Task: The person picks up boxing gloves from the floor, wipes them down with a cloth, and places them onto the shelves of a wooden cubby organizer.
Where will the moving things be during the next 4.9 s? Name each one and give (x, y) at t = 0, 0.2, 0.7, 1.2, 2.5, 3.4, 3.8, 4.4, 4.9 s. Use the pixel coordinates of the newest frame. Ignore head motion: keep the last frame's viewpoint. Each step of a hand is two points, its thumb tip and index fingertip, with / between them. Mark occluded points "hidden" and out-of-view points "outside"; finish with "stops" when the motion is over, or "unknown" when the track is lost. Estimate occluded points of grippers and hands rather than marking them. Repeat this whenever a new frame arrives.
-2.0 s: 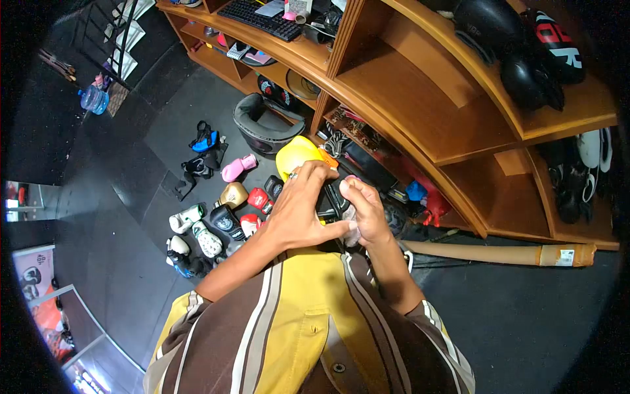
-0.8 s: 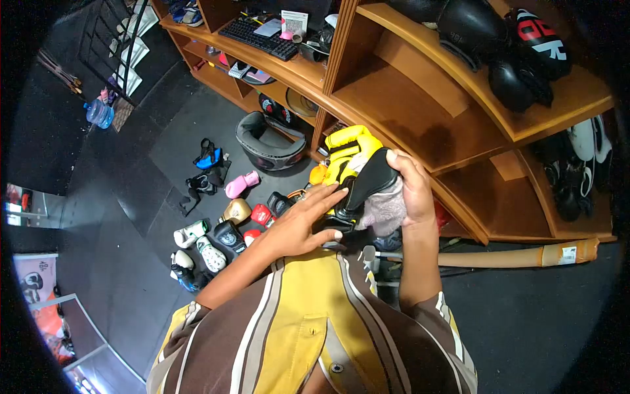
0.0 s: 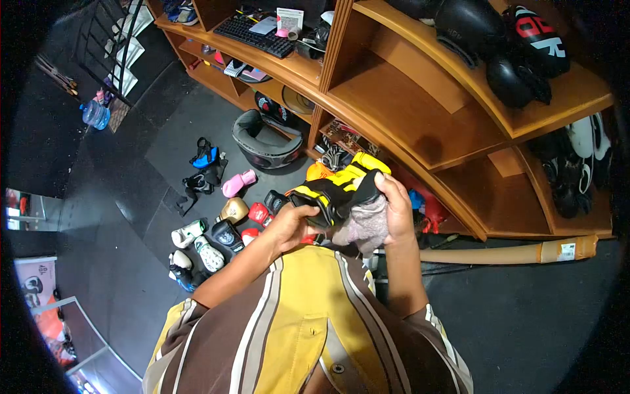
yellow boxing glove with black and white cuff: (338, 187) (340, 166) (331, 168) (333, 187) (312, 153) (313, 205) (338, 214) (323, 200) (331, 170)
grey-pink cleaning cloth: (363, 226) (354, 223) (373, 195) (344, 139) (370, 169) (366, 162) (342, 172) (369, 163) (394, 160)
left hand: (317, 210)/(326, 197) (314, 209)/(315, 178) (290, 199)/(296, 174) (303, 198)/(316, 174) (261, 186)/(267, 171) (289, 208)/(314, 187) (291, 210)/(314, 192) (258, 185)/(270, 178) (232, 148)/(253, 135)
right hand: (377, 178)/(364, 170) (354, 177)/(345, 182) (398, 169)/(396, 152) (366, 147)/(366, 132) (372, 177)/(366, 166) (343, 192)/(344, 167) (352, 170)/(344, 164) (399, 199)/(367, 189) (387, 202)/(376, 175)

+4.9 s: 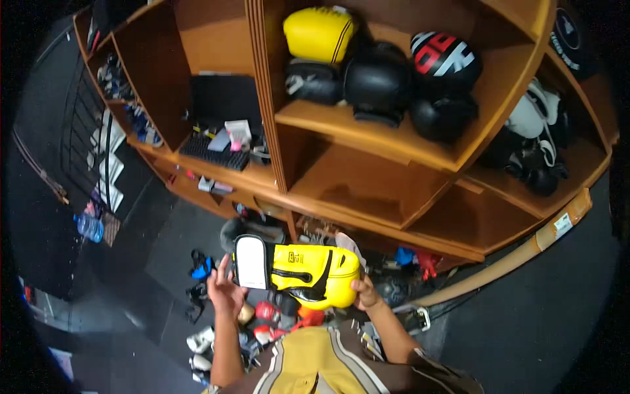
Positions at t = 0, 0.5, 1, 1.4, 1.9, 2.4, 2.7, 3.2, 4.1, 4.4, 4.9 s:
yellow boxing glove with black and white cuff: (297, 271) (290, 270) (271, 256) (279, 295) (259, 300) (315, 138) (290, 151) (314, 157) (302, 215) (311, 250) (327, 79)
grey-pink cleaning cloth: (348, 245) (325, 260) (326, 283) (363, 262) (319, 321) (348, 264) (356, 207) (367, 207) (346, 152) (321, 174) (384, 159)
left hand: (215, 271)/(230, 256) (293, 280)/(273, 263) (230, 275)/(250, 245) (241, 267)/(274, 266) (237, 232)/(274, 238) (307, 259)/(243, 184) (296, 201)/(262, 150) (336, 240)/(318, 202) (302, 267)/(265, 214) (299, 278)/(290, 228) (321, 142)/(299, 50)
right hand: (351, 283)/(339, 262) (314, 288)/(319, 258) (338, 266)/(334, 260) (332, 324)/(315, 272) (308, 339)/(301, 296) (331, 171)/(323, 161) (315, 225)/(314, 190) (348, 240)/(334, 197) (321, 187)/(306, 146) (292, 237)/(268, 215) (393, 142)/(388, 128)

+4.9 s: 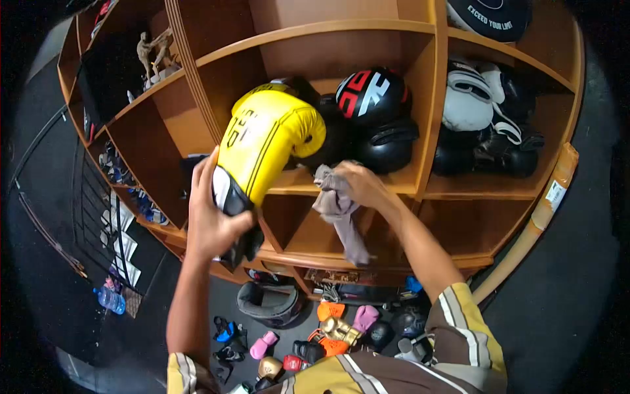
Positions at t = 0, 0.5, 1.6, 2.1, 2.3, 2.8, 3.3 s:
yellow boxing glove with black and white cuff: (258, 158) (278, 69) (279, 69) (277, 69) (265, 74) (265, 74) hidden
left hand: (248, 211)/(218, 151) (278, 81)/(260, 61) (286, 74)/(274, 59) (279, 65)/(254, 76) (317, 96)/(316, 91) outside/(329, 366) outside/(262, 375)
right hand: (342, 187)/(335, 177) (349, 182)/(340, 167) (350, 180)/(341, 164) (351, 176)/(340, 166) (349, 176)/(340, 163) (341, 162)/(338, 166) (341, 164)/(337, 164)

